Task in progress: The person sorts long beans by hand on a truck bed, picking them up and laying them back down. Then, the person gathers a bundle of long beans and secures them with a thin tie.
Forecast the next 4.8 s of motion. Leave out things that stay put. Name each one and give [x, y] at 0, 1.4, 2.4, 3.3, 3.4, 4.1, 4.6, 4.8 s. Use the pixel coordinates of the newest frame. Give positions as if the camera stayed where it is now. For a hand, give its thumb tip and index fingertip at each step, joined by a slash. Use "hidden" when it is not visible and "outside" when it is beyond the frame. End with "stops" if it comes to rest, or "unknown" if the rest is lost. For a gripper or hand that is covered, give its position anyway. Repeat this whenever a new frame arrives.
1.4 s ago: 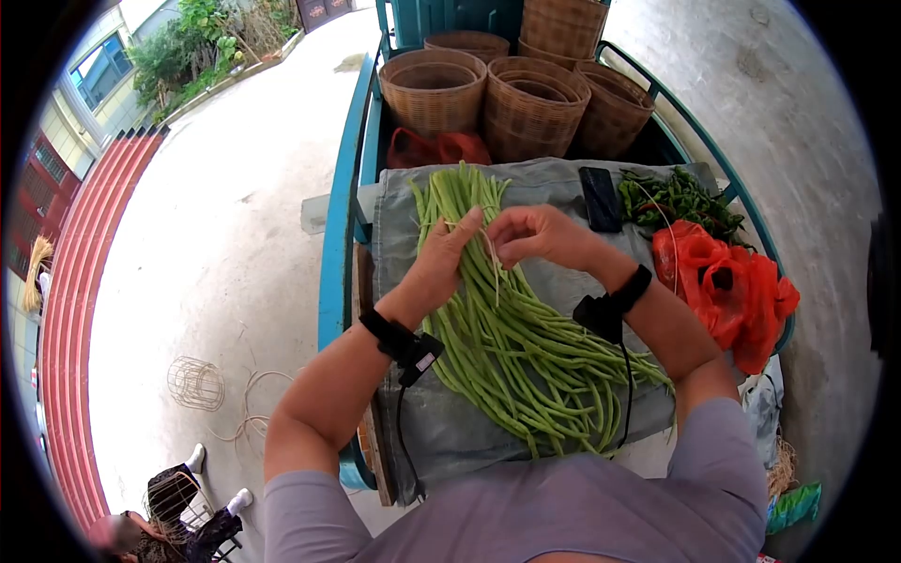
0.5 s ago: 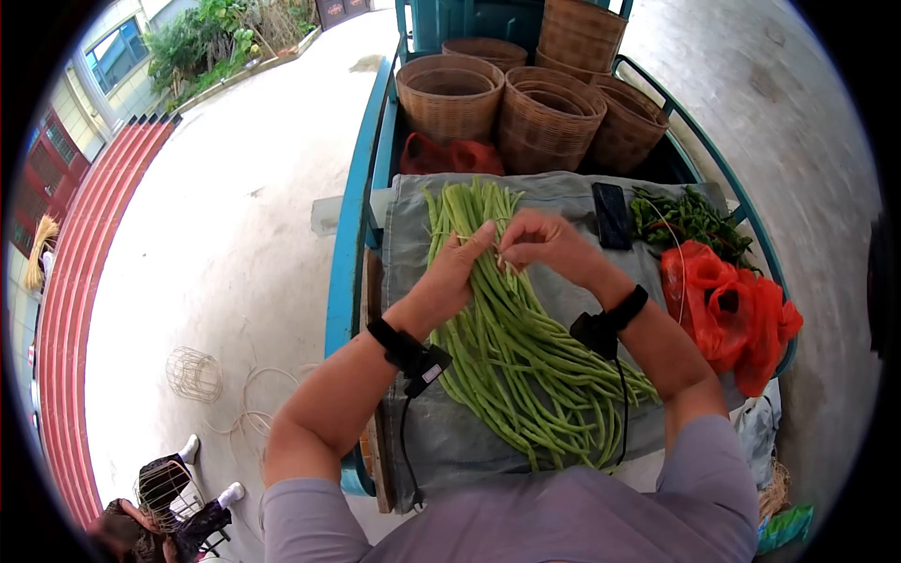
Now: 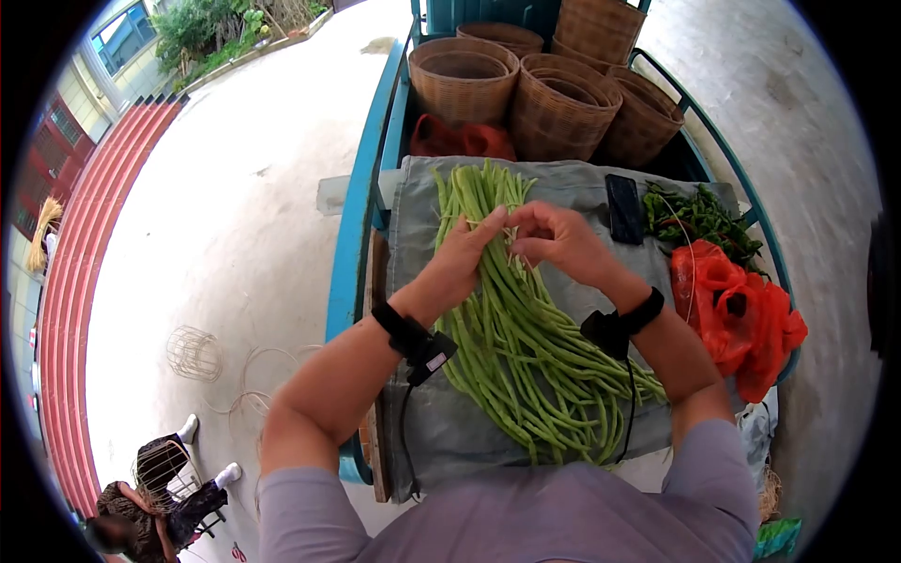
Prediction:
bundle of long beans: [515, 304] [517, 306] [514, 300] [510, 303] [509, 304] [513, 297] [543, 292] [580, 293]
thin pale tie: [508, 236] [511, 231] [499, 221] [492, 220] [498, 218] [490, 216] [534, 184] [550, 173]
left hand: [497, 206]/[508, 214] [505, 226]/[509, 223] [505, 221]/[453, 166] [487, 212]/[486, 215] [486, 210]/[486, 217] [463, 199]/[461, 204] [487, 199]/[477, 182] [515, 233]/[509, 219]
right hand: [516, 244]/[507, 229] [514, 234]/[513, 241] [513, 222]/[510, 224] [500, 225]/[501, 219] [510, 222]/[512, 212] [497, 244]/[505, 221] [524, 268]/[536, 223] [567, 225]/[558, 216]

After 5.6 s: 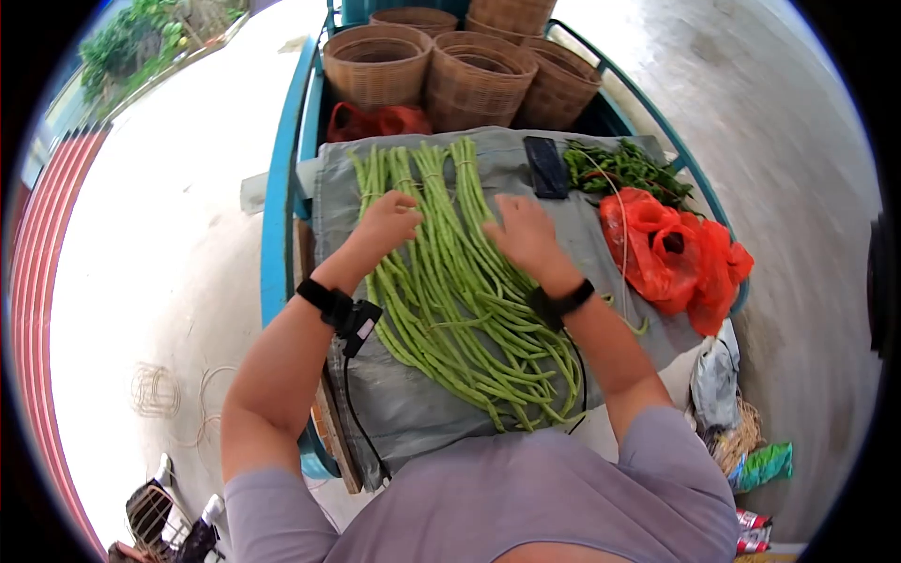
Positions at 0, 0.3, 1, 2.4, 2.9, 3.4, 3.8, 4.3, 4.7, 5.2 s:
bundle of long beans: [490, 253] [507, 260] [507, 260] [507, 260] [507, 260] [496, 252] [496, 248] [520, 240] [543, 246] [543, 246]
pile of long beans: [443, 296] [443, 296] [443, 296] [443, 296] [443, 296] [447, 290] [473, 273] [501, 266] [486, 265] [486, 265]
left hand: [420, 214]/[415, 205] [421, 209]/[418, 204] [427, 212]/[429, 196] [376, 145]/[375, 139] [383, 248]/[391, 226] [405, 241]/[404, 243] [429, 253]/[434, 251] [478, 250]/[481, 243] [449, 254]/[451, 243] [413, 217]/[417, 226]
right hand: [488, 223]/[502, 202] [504, 404]/[490, 386] [516, 442]/[504, 422] [552, 445]/[546, 414] [571, 288]/[569, 270] [490, 263]/[516, 264] [493, 258]/[490, 257] [520, 248]/[523, 240] [561, 322]/[552, 290] [579, 387]/[575, 378]

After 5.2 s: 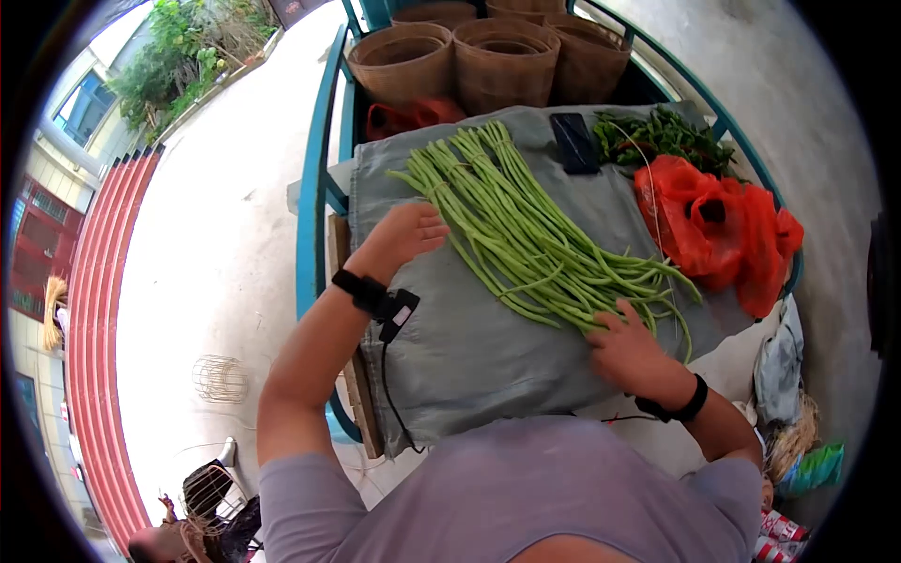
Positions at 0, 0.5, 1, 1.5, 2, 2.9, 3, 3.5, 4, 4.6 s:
left hand: [429, 203]/[437, 211] [433, 224]/[438, 205] [431, 197]/[426, 191] [453, 220]/[448, 199] [452, 227]/[448, 196] [437, 241]/[456, 203] [434, 240]/[457, 202] [436, 242]/[459, 204] [451, 248]/[463, 199] [503, 241]/[498, 206]
right hand: [602, 368]/[599, 357] [456, 219]/[456, 210] [426, 188]/[428, 186] [427, 184]/[433, 183] [421, 171]/[424, 179] [545, 171]/[533, 153] [491, 169]/[482, 156] [451, 162]/[456, 159] [448, 165]/[449, 157] [449, 180]/[448, 176]

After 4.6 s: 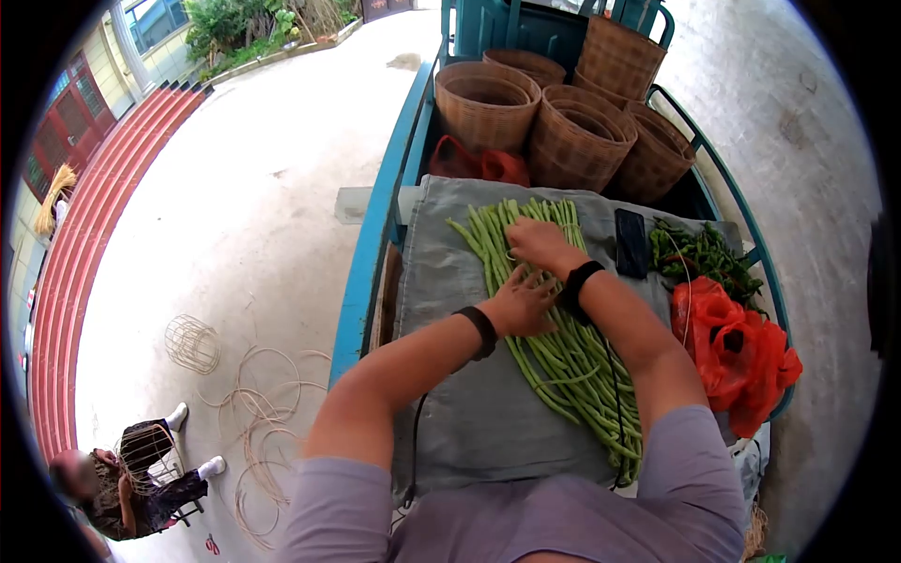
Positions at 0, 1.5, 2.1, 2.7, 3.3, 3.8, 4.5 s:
thin pale tie: [567, 224] [567, 224] [567, 224] [567, 224] [571, 225] [574, 223] [663, 317]
thin pale tie: [510, 242] [558, 234] [553, 207] [656, 308] hidden hidden [644, 335]
left hand: [552, 327]/[555, 291] [575, 307]/[570, 277] [576, 306]/[569, 278] [590, 298]/[583, 266] [596, 315]/[592, 289] [596, 316]/[592, 291] [585, 296]/[592, 272]
right hand: [517, 250]/[516, 245] [563, 238]/[561, 233] [555, 215]/[556, 213] [663, 273]/[663, 267] [582, 229]/[585, 229] [579, 222]/[583, 224] [682, 316]/[687, 311]

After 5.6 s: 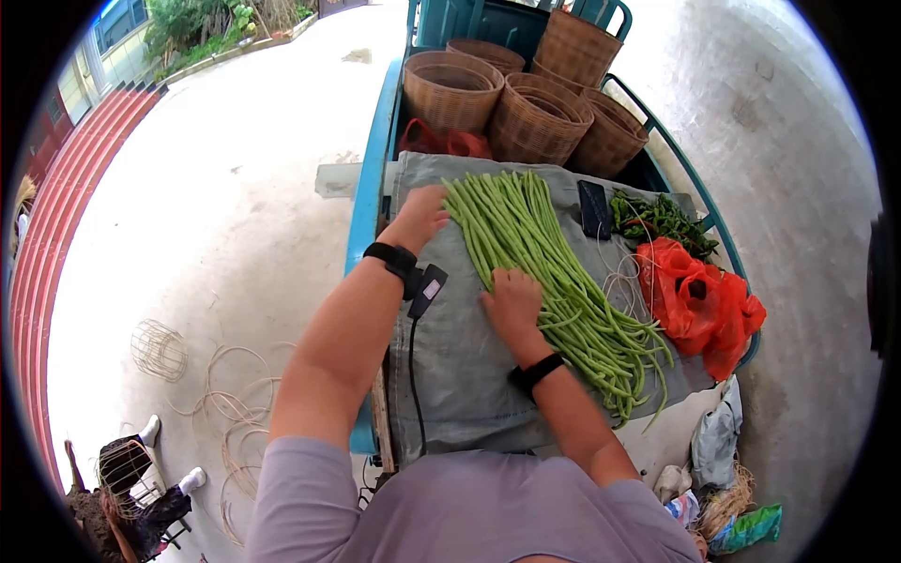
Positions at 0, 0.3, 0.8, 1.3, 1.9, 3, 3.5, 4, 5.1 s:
handful of long beans: hidden [474, 253] [473, 266] [484, 256] [512, 270] [481, 314] [478, 312] [480, 317] [492, 283]
left hand: [450, 194]/[448, 191] [438, 191]/[435, 193] [457, 182]/[467, 193] [468, 159]/[490, 170] [449, 174]/[453, 191] [446, 189]/[454, 203] [441, 186]/[448, 197] [448, 190]/[452, 200] [441, 171]/[454, 174]
right hand: [485, 295]/[499, 278] [489, 282]/[502, 276] [491, 316]/[494, 305] [500, 304]/[501, 288] [569, 323]/[572, 305] [574, 309]/[581, 306] [513, 269]/[518, 277] [521, 274]/[517, 279] [536, 285]/[523, 292]

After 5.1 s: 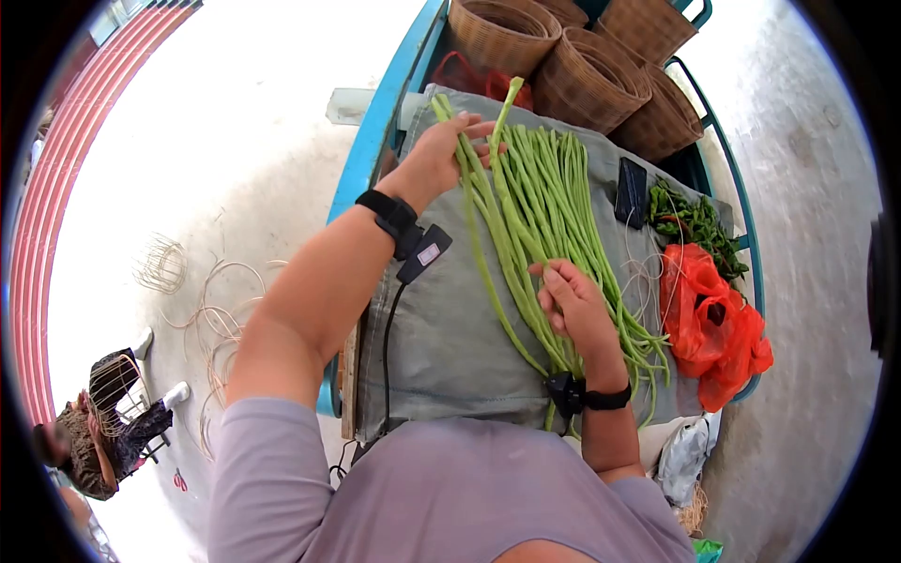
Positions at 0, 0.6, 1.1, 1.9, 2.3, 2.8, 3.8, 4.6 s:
handful of long beans: [501, 253] [519, 240] [514, 267] [470, 252] [480, 233] [486, 217] [488, 206] [469, 194]
left hand: [466, 115]/[481, 121] [475, 95]/[490, 109] [443, 120]/[449, 132] [448, 127]/[456, 140] [463, 116]/[473, 121] [480, 112]/[495, 108] [496, 103]/[516, 113] [493, 121]/[486, 126]
right hand: [548, 274]/[532, 277] [573, 284]/[553, 287] [627, 362]/[629, 364] [483, 207]/[490, 196] [494, 192]/[492, 187] [493, 200]/[488, 195] [495, 182]/[500, 181] [452, 221]/[473, 191]

